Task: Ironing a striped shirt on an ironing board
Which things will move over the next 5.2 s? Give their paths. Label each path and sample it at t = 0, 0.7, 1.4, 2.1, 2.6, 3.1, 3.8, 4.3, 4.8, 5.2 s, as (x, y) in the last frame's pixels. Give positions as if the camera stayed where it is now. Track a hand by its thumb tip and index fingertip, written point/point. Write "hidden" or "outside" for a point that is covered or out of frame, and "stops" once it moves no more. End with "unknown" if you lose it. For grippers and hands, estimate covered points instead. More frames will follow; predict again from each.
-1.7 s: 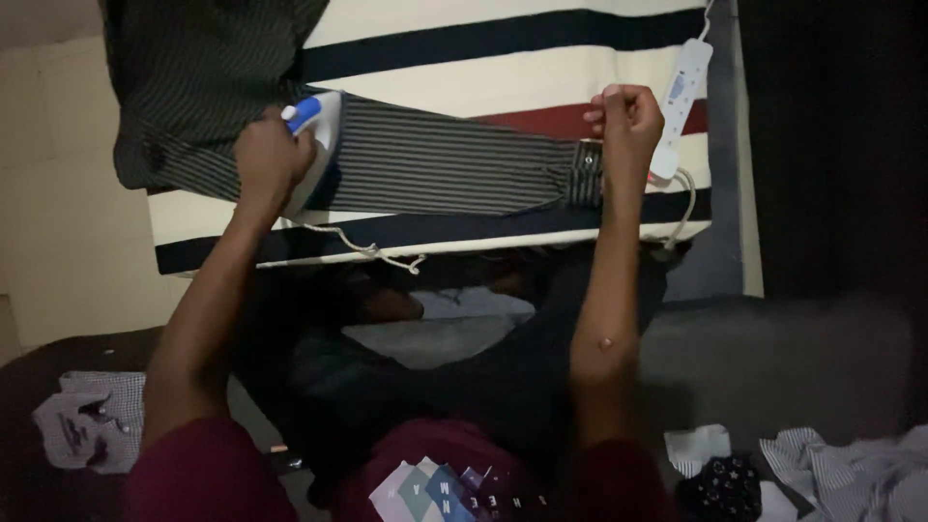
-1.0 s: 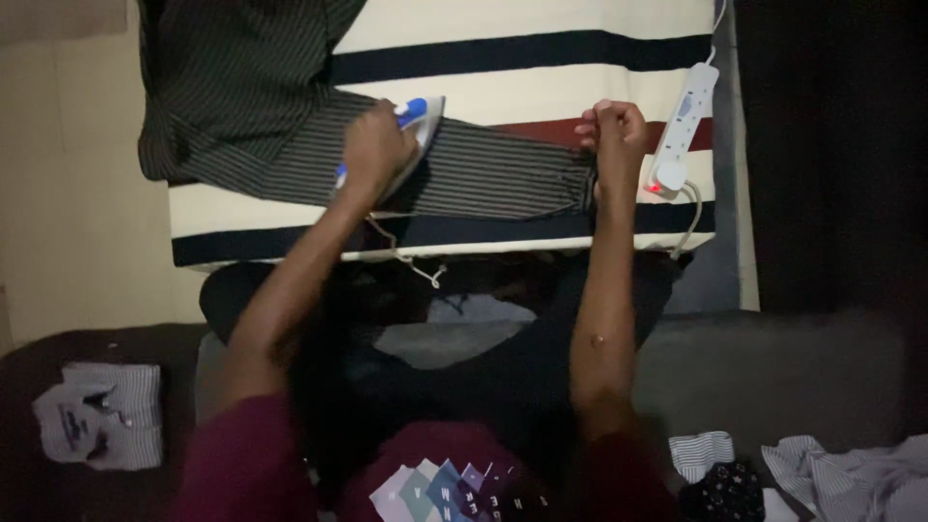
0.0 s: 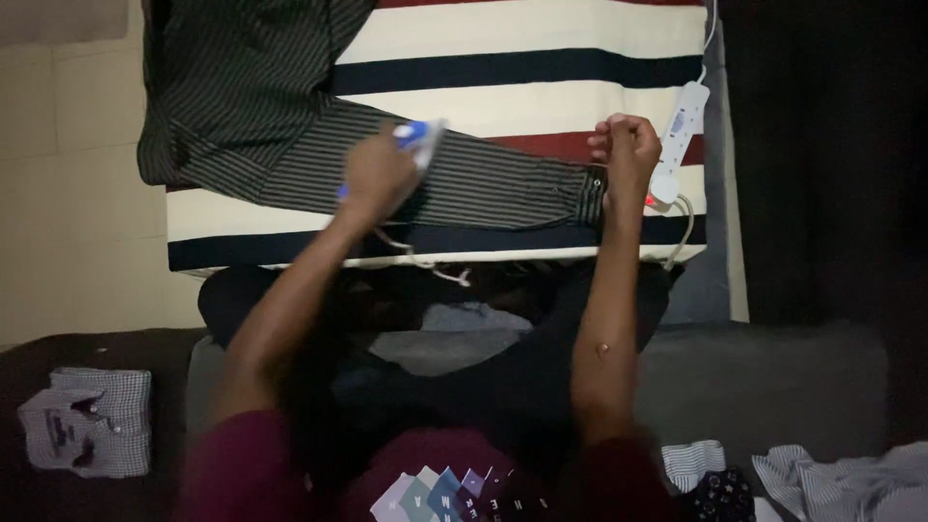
white and blue iron: (396, 162) (465, 150) (524, 152) (393, 154) (429, 169) (429, 182) (271, 189) (319, 167) (272, 248) (347, 228)
left hand: (415, 147)/(393, 136) (485, 152)/(472, 132) (537, 161)/(534, 139) (401, 167)/(397, 140) (446, 186)/(446, 155) (451, 195)/(451, 167) (302, 164)/(276, 164) (376, 143)/(353, 138) (314, 214)/(301, 219) (426, 237)/(409, 215)
right hand: (616, 114)/(611, 120) (602, 159)/(616, 152) (614, 163)/(620, 153) (616, 154)/(618, 148) (584, 186)/(618, 145) (596, 190)/(619, 148) (594, 188)/(618, 150) (593, 187)/(614, 150) (575, 177)/(596, 148) (420, 232)/(434, 209)

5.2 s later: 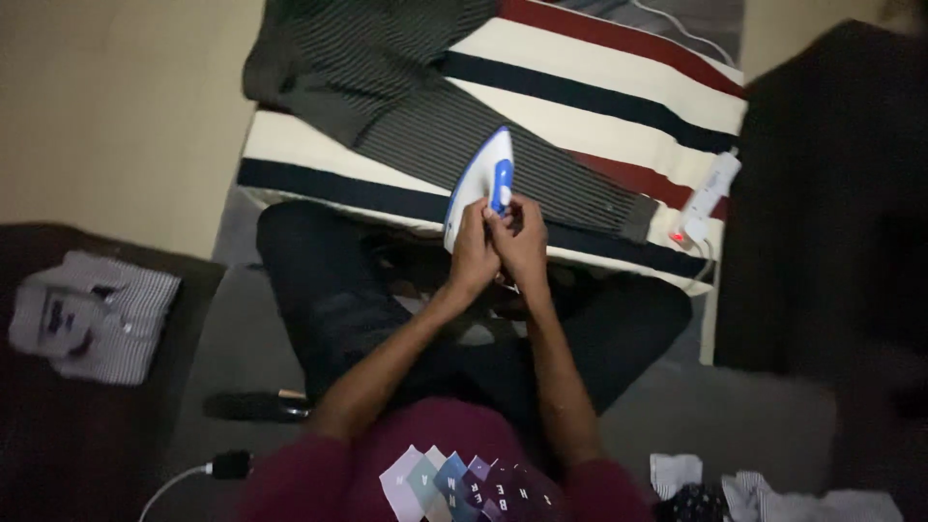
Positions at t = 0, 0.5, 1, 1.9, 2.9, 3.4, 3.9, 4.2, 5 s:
white and blue iron: (481, 186) (681, 154) (683, 66) (660, 74) (672, 80) stops
dark striped shirt: (399, 80) (399, 80) (399, 80) (367, 60) (394, 37) (417, 86) (420, 114) (426, 116) (428, 132)
left hand: (499, 222)/(487, 198) (560, 228)/(570, 200) (329, 134)/(313, 127) (263, 90)/(264, 97) outside outside (525, 124)/(519, 116) (480, 194)/(448, 163) (436, 177)/(432, 174)
right hand: (491, 216)/(507, 199) (675, 178)/(699, 170) (694, 87)/(724, 74) (659, 108)/(688, 95) (516, 169)/(508, 139) (620, 100)/(626, 83) (503, 144)/(546, 98) (562, 160)/(571, 133) (583, 175)/(586, 159)

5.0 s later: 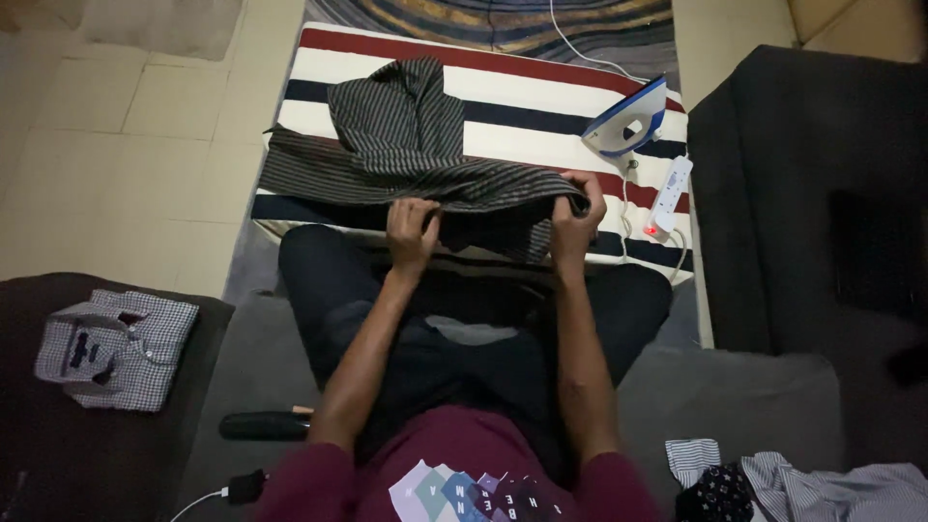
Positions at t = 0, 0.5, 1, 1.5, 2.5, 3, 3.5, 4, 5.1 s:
dark striped shirt: (428, 167) (445, 179) (501, 326) (472, 248) (456, 229) stops
left hand: (435, 209)/(432, 205) (384, 221)/(385, 211) (378, 267)/(379, 260) (392, 111)/(381, 132) (389, 137)/(384, 145) (390, 138)/(380, 134) (538, 163)/(532, 157) (529, 185)/(528, 187) (412, 153)/(382, 139)
right hand: (562, 195)/(563, 181) (614, 206)/(612, 195) (806, 287)/(813, 278) (577, 155)/(575, 151) (551, 156)/(554, 158) (547, 159)/(552, 160) (548, 171)/(557, 151) (546, 171)/(552, 156) (551, 174)/(551, 165)

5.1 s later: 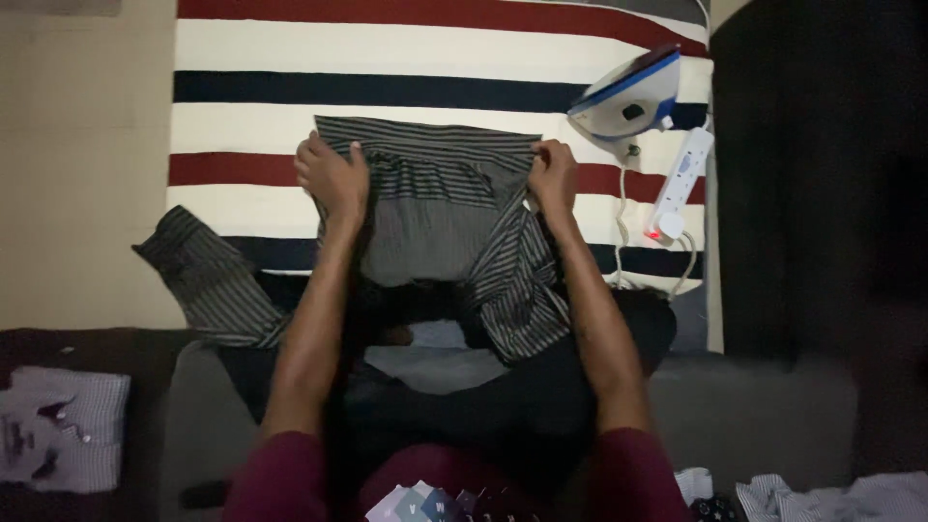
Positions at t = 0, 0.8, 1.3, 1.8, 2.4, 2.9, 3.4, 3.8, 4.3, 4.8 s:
white and blue iron: (628, 99) (628, 99) (636, 89) (491, 120) (399, 114) (419, 121) (465, 122) (557, 131) (502, 128) (556, 141)
dark striped shirt: (423, 229) (428, 229) (432, 224) (430, 224) (420, 222) (429, 223) (438, 224) (445, 228) (431, 229) (433, 228)
left hand: (360, 145)/(318, 133) (336, 136)/(323, 145) (340, 143)/(331, 143) (338, 141)/(330, 143) (338, 148)/(323, 143) (346, 150)/(322, 146) (345, 152)/(324, 145) (348, 149)/(328, 141) (348, 141)/(335, 139) (349, 141)/(338, 141)
right hand: (538, 157)/(537, 147) (595, 157)/(618, 157) (642, 101)/(656, 91) (476, 132)/(493, 111) (377, 120)/(394, 91) (399, 136)/(409, 106) (444, 138)/(458, 105) (536, 144)/(559, 118) (483, 140)/(503, 112) (533, 153)/(560, 128)

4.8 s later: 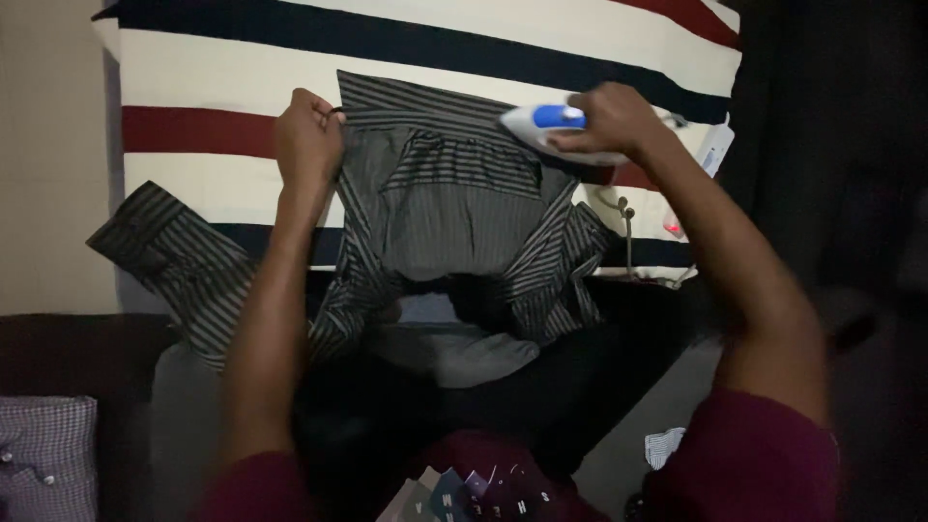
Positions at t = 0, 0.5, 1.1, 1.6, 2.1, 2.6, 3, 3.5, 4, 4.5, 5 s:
white and blue iron: (571, 132) (516, 121) (430, 103) (413, 98) (433, 109) (582, 131) (541, 122) (512, 113) (582, 135) (583, 137) (498, 123)
left hand: (341, 112)/(326, 112) (332, 107)/(319, 109) (328, 107)/(317, 112) (324, 110)/(308, 109) (330, 113)/(313, 115) (325, 110)/(315, 115) (325, 110)/(314, 110) (325, 110)/(315, 110) (324, 111)/(317, 110) (322, 107)/(314, 107) (335, 103)/(315, 100)
right hand: (551, 145)/(573, 118) (498, 131)/(519, 101) (413, 113)/(434, 84) (394, 105)/(416, 76) (415, 113)/(435, 85) (566, 143)/(582, 116) (527, 133)/(547, 104) (499, 120)/(518, 90) (564, 142)/(585, 117) (569, 149)/(586, 119) (486, 138)/(501, 107)

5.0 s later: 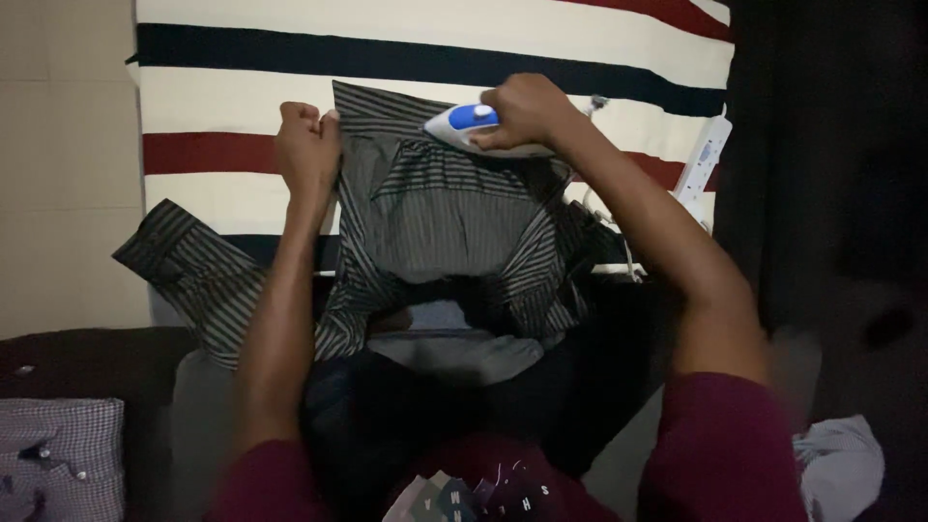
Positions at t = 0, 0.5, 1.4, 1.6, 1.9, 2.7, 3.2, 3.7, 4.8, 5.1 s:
white and blue iron: (492, 129) (434, 123) (379, 110) (404, 105) (457, 118) (398, 111) (396, 107) (535, 137) (537, 128) (539, 140)
left hand: (334, 118)/(315, 116) (319, 117)/(307, 116) (310, 121)/(301, 124) (337, 131)/(328, 131) (329, 117)/(305, 109) (321, 117)/(306, 116) (319, 126)/(298, 124) (313, 126)/(310, 119) (390, 133)/(374, 85) (375, 132)/(350, 88)
right hand: (479, 143)/(493, 113) (420, 135)/(439, 108) (360, 117)/(380, 91) (387, 115)/(408, 89) (436, 123)/(454, 93) (378, 116)/(394, 88) (378, 114)/(400, 86) (515, 149)/(534, 114) (521, 141)/(535, 113) (527, 153)/(543, 115)

